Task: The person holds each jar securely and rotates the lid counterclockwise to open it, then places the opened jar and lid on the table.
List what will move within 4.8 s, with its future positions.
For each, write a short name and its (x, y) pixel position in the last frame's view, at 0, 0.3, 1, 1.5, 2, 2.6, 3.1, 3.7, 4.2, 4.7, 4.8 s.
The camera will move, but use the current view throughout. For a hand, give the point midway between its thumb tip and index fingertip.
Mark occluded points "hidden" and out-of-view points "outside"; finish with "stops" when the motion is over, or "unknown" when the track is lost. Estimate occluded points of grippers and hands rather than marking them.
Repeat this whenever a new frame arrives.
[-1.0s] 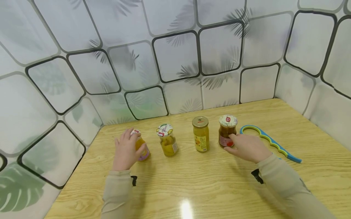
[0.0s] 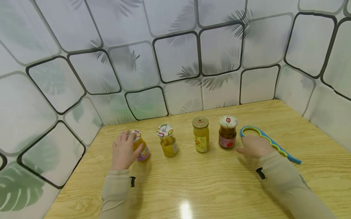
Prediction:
blue and green jar opener: (270, 142) (270, 142) (270, 142) (270, 142) (270, 142) (270, 142) (270, 142) (270, 142) (262, 138) (261, 140) (260, 140)
left hand: (140, 140) (140, 138) (137, 136) (133, 136) (133, 137) (133, 138) (134, 138) stops
right hand: (240, 151) (243, 151) (248, 152) (254, 152) (256, 154) stops

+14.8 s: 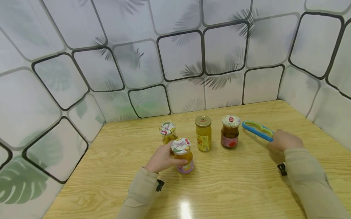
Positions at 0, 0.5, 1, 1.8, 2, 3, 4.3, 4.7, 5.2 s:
white fruit-patterned lid with purple lettering: (180, 146) (180, 146) (180, 146) (180, 145) (180, 146) (183, 145) (184, 142) stops
blue and green jar opener: (264, 133) (266, 123) (268, 115) (244, 117) (235, 119) (213, 133) (207, 141) (205, 142) (205, 145)
left hand: (185, 152) (185, 152) (185, 152) (185, 152) (185, 152) (189, 155) (192, 152) stops
right hand: (274, 145) (273, 137) (276, 131) (256, 129) (249, 129) (227, 140) (223, 145) (222, 146) (220, 148)

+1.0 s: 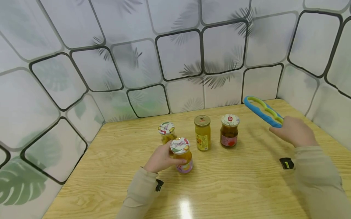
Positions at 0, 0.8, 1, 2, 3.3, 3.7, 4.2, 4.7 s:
white fruit-patterned lid with purple lettering: (179, 145) (180, 145) (180, 145) (182, 145) (183, 142) stops
blue and green jar opener: (267, 114) (243, 117) (234, 118) (212, 133) (206, 140) (205, 142) (204, 145) (203, 146)
left hand: (184, 152) (184, 152) (184, 152) (189, 155) (191, 152) stops
right hand: (275, 130) (255, 128) (248, 129) (226, 139) (222, 145) (221, 146) (219, 147) (219, 148)

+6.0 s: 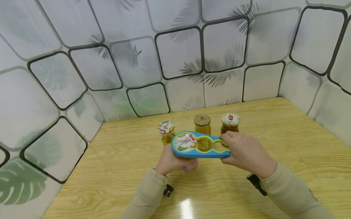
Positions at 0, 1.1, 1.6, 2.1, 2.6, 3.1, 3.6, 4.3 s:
glass jar of orange fruit with purple label: (188, 160) (190, 168) (191, 171) (192, 174) (193, 177) stops
white fruit-patterned lid with purple lettering: (185, 142) (186, 151) (187, 153) (188, 157) (189, 160) (189, 162) (190, 163) (189, 160)
blue and green jar opener: (205, 145) (207, 151) (208, 152) (209, 155) stops
left hand: (193, 151) (195, 160) (195, 162) (195, 164) (196, 165) (197, 168) stops

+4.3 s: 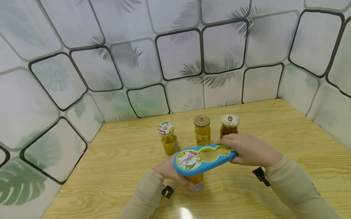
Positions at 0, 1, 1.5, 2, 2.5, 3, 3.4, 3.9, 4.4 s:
glass jar of orange fruit with purple label: (193, 179) (192, 174) (187, 168) (179, 163) (177, 161) (176, 161) (170, 160) (163, 158) (156, 157)
white fruit-patterned lid with purple lettering: (189, 160) (188, 149) (189, 143) (190, 144) (189, 145) stops
blue and green jar opener: (209, 158) (209, 152) (209, 147) (209, 148) stops
left hand: (196, 170) (198, 168) (191, 166) (184, 163) (181, 161) (180, 160) (174, 158) (167, 155) (160, 155)

